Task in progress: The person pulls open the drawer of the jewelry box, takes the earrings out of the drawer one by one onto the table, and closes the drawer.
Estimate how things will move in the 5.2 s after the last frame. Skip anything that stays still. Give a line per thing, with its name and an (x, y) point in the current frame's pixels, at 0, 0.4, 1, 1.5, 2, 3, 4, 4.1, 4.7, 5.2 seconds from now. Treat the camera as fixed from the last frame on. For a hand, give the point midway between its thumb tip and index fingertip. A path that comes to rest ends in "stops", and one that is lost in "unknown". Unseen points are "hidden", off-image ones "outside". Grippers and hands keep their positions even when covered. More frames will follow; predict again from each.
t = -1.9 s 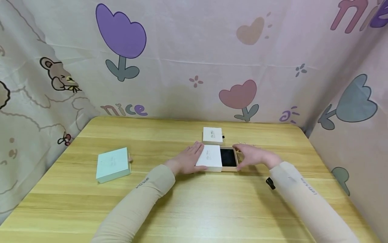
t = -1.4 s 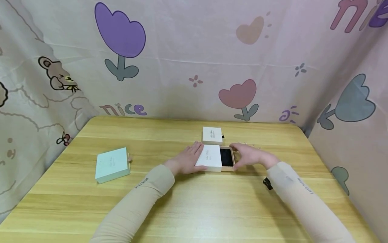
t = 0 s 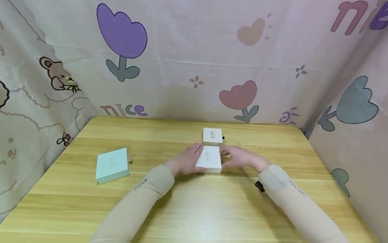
white jewelry box with tan pull tab: (209, 159) (191, 151) (186, 137) stops
mint green jewelry box: (113, 165) (113, 165) (113, 165) (113, 165) (112, 165) (140, 159) (191, 162) (195, 162) (198, 162) (211, 158)
left hand: (201, 158) (182, 152) (177, 141) (169, 145) (131, 156) (134, 158) (192, 165) (195, 165) (189, 163) (202, 161)
right hand: (217, 160) (230, 157) (235, 157) stops

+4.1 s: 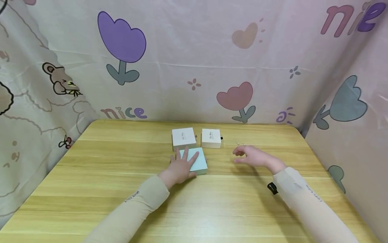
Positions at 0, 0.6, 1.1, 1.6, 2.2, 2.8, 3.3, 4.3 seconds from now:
mint green jewelry box: (193, 161) (197, 161) (209, 158) stops
left hand: (194, 164) (188, 162) (200, 160) stops
right hand: (231, 158) (233, 159) (231, 158) (219, 158) (219, 159) (225, 158) (234, 158) (237, 160)

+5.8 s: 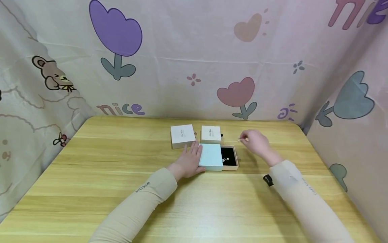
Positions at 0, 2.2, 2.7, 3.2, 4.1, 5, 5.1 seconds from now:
small pearl drop earring: (240, 140) (249, 149) stops
small pearl drop earring: (226, 159) (225, 160) (226, 159) (243, 146) (255, 151) hidden hidden
right hand: (238, 142) (225, 161) (226, 160) (242, 146) (256, 151) (232, 158) (231, 159)

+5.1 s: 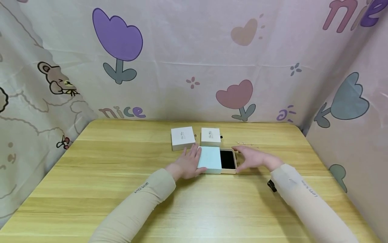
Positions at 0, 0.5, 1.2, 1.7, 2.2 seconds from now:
right hand: (231, 160) (227, 160) (218, 159) (215, 158) (213, 160)

